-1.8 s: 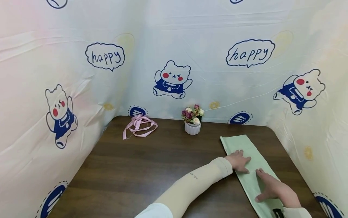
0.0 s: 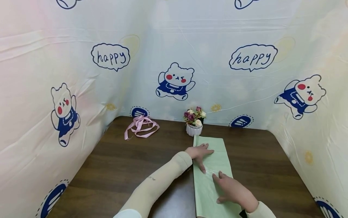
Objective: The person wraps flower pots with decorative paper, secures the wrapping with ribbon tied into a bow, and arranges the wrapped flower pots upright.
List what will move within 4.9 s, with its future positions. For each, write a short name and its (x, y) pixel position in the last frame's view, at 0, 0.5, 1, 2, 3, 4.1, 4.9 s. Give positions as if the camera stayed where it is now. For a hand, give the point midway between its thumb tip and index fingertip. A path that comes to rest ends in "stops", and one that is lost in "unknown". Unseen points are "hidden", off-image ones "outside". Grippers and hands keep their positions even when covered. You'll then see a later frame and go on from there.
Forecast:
green and cream wrapping paper: (213, 171) (206, 171) (203, 171) (204, 172) (200, 170) (199, 173) (184, 170)
left hand: (205, 162) (199, 162) (197, 162) unknown
right hand: (211, 189) (203, 191) (200, 191) (217, 173) (212, 165) (185, 153) (195, 174)

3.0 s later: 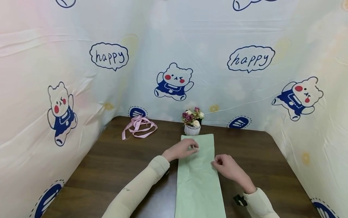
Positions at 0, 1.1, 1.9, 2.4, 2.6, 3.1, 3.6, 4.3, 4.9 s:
green and cream wrapping paper: (198, 171) (197, 174) (181, 170) (183, 171) (185, 172) (191, 172) stops
left hand: (195, 150) (178, 146) (157, 144) (151, 147) (151, 150) (152, 155) (163, 158) (170, 163) (169, 165)
right hand: (210, 166) (183, 153) (193, 174) (201, 176) (203, 176) (208, 176) stops

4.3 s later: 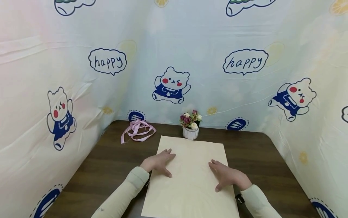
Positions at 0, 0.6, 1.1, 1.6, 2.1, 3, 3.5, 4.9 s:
green and cream wrapping paper: (191, 174) (191, 174) (191, 174) (191, 174) (191, 174) (191, 172) (190, 170) (193, 163)
left hand: (169, 165) (168, 167) (167, 164) (164, 175) (163, 186) (164, 194) (165, 189) (170, 179)
right hand: (207, 177) (207, 178) (205, 171) (197, 137) (191, 131) (186, 130) stops

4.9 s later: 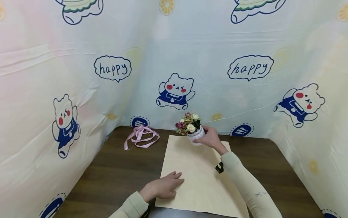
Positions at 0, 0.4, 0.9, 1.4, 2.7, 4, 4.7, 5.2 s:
white pot with flowers: (192, 129) (187, 135) (182, 144) (180, 149) (179, 154) (179, 156) stops
right hand: (191, 134) (187, 141) (184, 149) (182, 153) (181, 156) (182, 155) (182, 155) (187, 147)

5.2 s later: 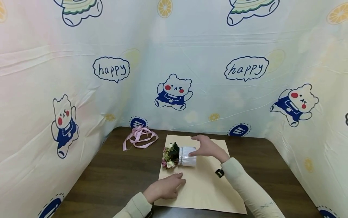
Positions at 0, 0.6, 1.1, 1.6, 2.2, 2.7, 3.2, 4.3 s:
left hand: (176, 189) (183, 162) (189, 153) (188, 155) (187, 157) (188, 157) (188, 156) (189, 153)
right hand: (185, 147) (220, 155) (226, 168) (226, 169) (225, 163) (226, 155) (219, 152) (196, 144)

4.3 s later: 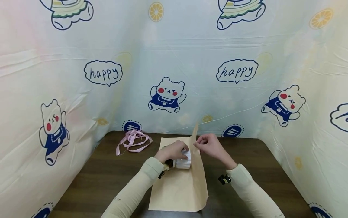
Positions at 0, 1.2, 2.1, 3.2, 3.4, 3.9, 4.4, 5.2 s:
green and cream wrapping paper: (191, 171) (184, 173) (183, 171) (181, 169) (181, 169) (180, 167) (178, 170) (176, 170)
white pot with flowers: (176, 159) (174, 160) (156, 162) stops
left hand: (183, 155) (182, 152) (174, 140) (167, 147) (166, 148) (164, 148) (163, 151) (162, 153)
right hand: (190, 146) (183, 145) (174, 147) (174, 147) (177, 147) (174, 151) (174, 154) (174, 156)

